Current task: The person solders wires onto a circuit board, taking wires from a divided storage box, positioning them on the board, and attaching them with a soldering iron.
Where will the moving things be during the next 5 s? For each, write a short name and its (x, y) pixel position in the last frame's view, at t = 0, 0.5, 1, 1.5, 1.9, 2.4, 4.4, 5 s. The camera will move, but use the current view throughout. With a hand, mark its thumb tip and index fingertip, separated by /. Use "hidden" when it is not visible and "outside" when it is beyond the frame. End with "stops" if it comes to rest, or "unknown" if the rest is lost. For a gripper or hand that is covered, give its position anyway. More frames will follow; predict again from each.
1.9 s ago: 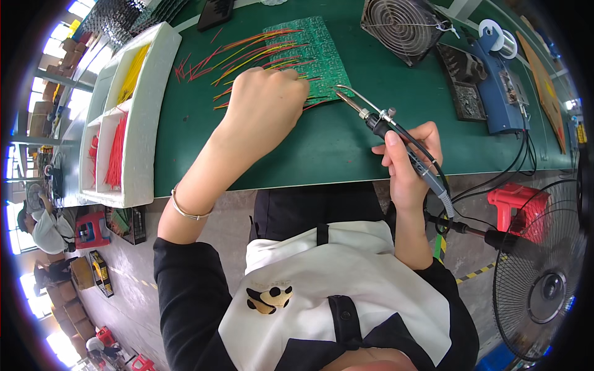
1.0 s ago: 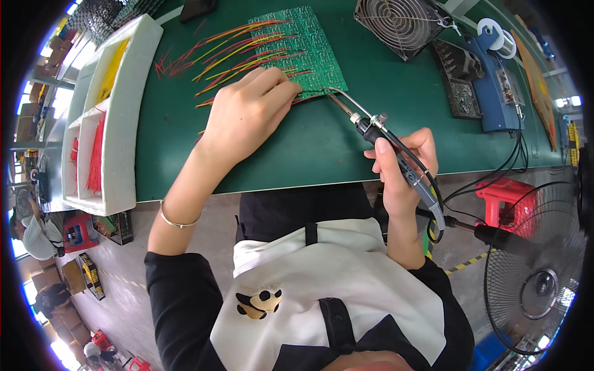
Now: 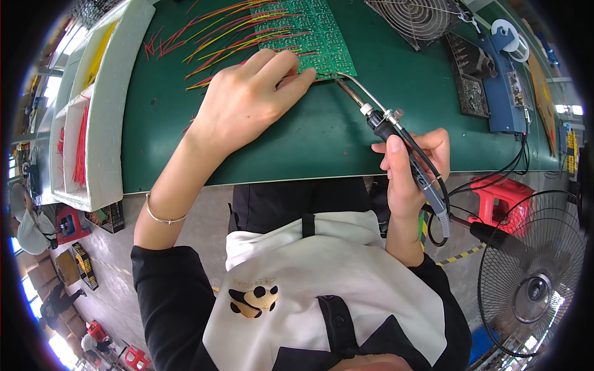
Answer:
soldering iron with solder feeder: (391, 135) (389, 136) (388, 138) (388, 136) (385, 135) (388, 135) (393, 133) (436, 114)
right hand: (389, 139)/(409, 144) (387, 141)/(409, 147) (388, 141)/(409, 148) (386, 139)/(407, 147) (384, 140)/(406, 146) (386, 139)/(408, 147) (391, 138)/(411, 143) (444, 116)/(449, 128)

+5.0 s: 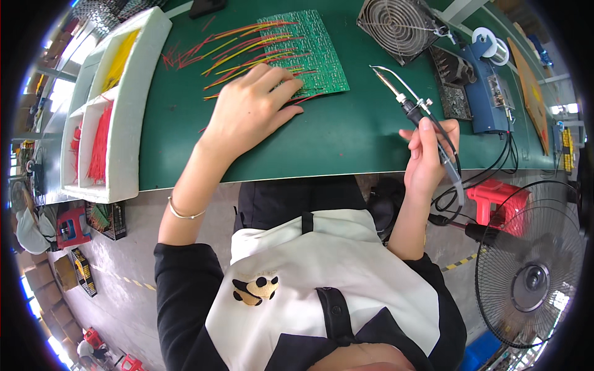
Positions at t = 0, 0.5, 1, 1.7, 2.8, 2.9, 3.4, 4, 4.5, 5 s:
soldering iron with solder feeder: (418, 119) (420, 109) (428, 101) (424, 114) (427, 104) (425, 104) stops
green circuit board with attached wires: (304, 54) (304, 80) stops
left hand: (294, 107)/(297, 86) (288, 130)/(298, 111) (279, 130)/(283, 116) (135, 55)/(128, 55) (116, 48)/(124, 47) (116, 50)/(121, 49) (128, 50)/(127, 54) (120, 46)/(124, 53) (120, 44)/(124, 50) (114, 42)/(120, 44)
right hand: (424, 119)/(430, 130) (426, 106)/(430, 119) (436, 102)/(438, 118) (429, 112)/(425, 122) (436, 106)/(435, 120) (432, 106)/(434, 121) (432, 106)/(432, 120) stops

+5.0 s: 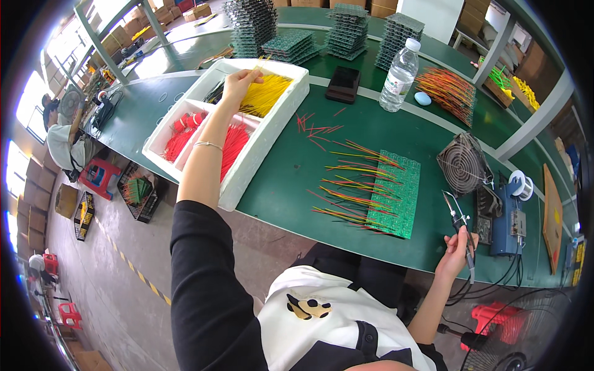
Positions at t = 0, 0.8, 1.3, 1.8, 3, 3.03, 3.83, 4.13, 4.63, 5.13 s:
soldering iron with solder feeder: (460, 226) (459, 229) (461, 233) (458, 233) (436, 226) (436, 226) (432, 226) (432, 225) (438, 227) (441, 237)
green circuit board with attached wires: (394, 193) (394, 193) (398, 196) (403, 219) stops
small bunch of yellow wires: (252, 73) (373, 99) (392, 134) (396, 147) (383, 169) (383, 169) (384, 168) (384, 168) (385, 168) (379, 151)
left hand: (259, 72)/(261, 77) (380, 111)/(375, 116) (398, 138)/(383, 137) (395, 156)/(388, 151) (383, 178)/(383, 177) (383, 178)/(383, 177) unknown
right hand: (464, 228)/(463, 238) (462, 228)/(461, 236) (462, 231)/(462, 239) (461, 231)/(461, 240) (439, 224)/(442, 233) (438, 224)/(442, 234) (434, 224)/(439, 234) (433, 224)/(438, 234) (440, 225)/(443, 235) (446, 236)/(447, 245)

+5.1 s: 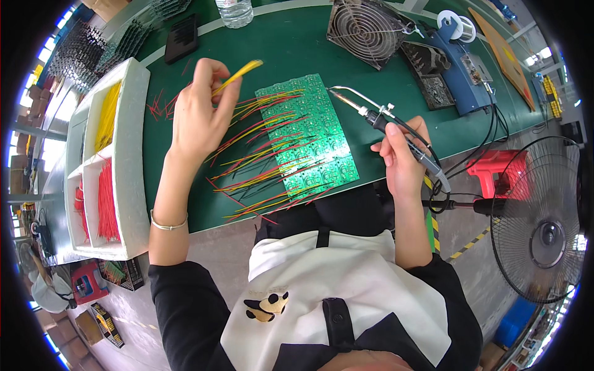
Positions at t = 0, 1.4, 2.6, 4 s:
soldering iron with solder feeder: (386, 127) (372, 144) (379, 142) (391, 131)
green circuit board with attached wires: (304, 136) (304, 136) (304, 136) (290, 112)
small bunch of yellow wires: (234, 77) (275, 105) (275, 104) (304, 143)
left hand: (239, 83)/(226, 79) (283, 122)/(278, 121) (285, 120)/(281, 119) (311, 166)/(295, 143)
right hand: (391, 123)/(399, 133) (373, 142)/(390, 149) (380, 143)/(395, 149) (394, 132)/(402, 141)

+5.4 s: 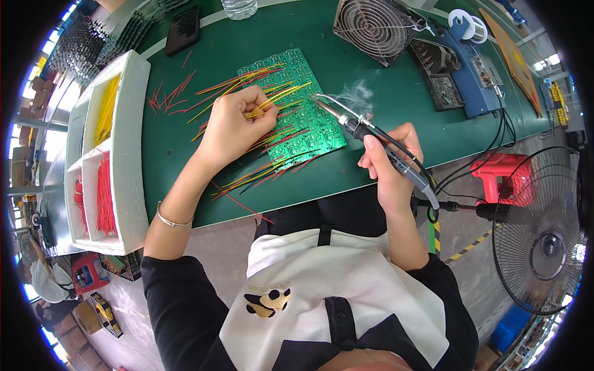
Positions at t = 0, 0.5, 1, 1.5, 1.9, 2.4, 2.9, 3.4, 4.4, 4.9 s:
soldering iron with solder feeder: (368, 135) (362, 137) (375, 136) (401, 122) (397, 121) (404, 121) (379, 124) (374, 126) (359, 133) (360, 132)
green circuit board with attached wires: (291, 108) (291, 108) (291, 108) (291, 108) (287, 104) (283, 84) stops
small bunch of yellow wires: (274, 98) (274, 99) (277, 100) (274, 89) (324, 151) (298, 111) (279, 91) (273, 94) (268, 91) (267, 90)
left hand: (272, 111)/(263, 117) (272, 111)/(262, 117) (273, 110)/(261, 118) (261, 99)/(251, 105) (308, 155)/(292, 149) (288, 124)/(276, 114) (274, 101)/(267, 101) (269, 107)/(262, 107) stops
right hand: (367, 139)/(383, 143) (360, 141)/(377, 145) (372, 138)/(388, 144) (406, 122)/(413, 132) (402, 121)/(409, 131) (406, 122)/(412, 130) (381, 123)/(392, 132) (374, 127)/(388, 134) (358, 135)/(375, 138) (359, 134)/(376, 138)

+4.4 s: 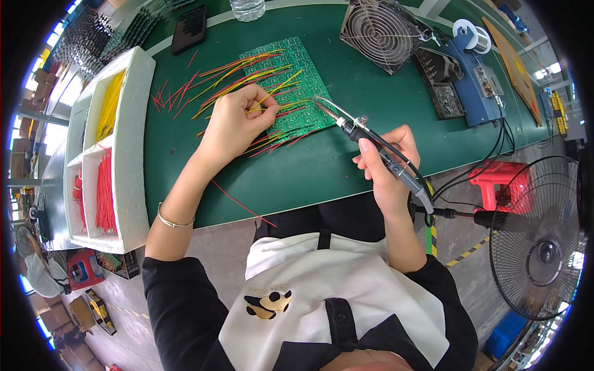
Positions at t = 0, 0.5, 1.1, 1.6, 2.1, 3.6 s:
soldering iron with solder feeder: (364, 139) (365, 139) (364, 139) (396, 132) (404, 128) (372, 146)
green circuit board with attached wires: (288, 87) (288, 87) (288, 87) (288, 87) (289, 86) (290, 71)
small bunch of yellow wires: (274, 94) (273, 93) (273, 92) (278, 96) (310, 131) (291, 108)
left hand: (272, 110)/(266, 111) (271, 110)/(266, 110) (272, 110)/(266, 111) (271, 105)/(267, 108) (298, 140)/(287, 134) (277, 112)/(273, 112)
right hand: (363, 141)/(379, 145) (364, 140)/(380, 145) (362, 142)/(379, 146) (401, 133)/(408, 142) (409, 129)/(415, 139) (371, 148)/(387, 153)

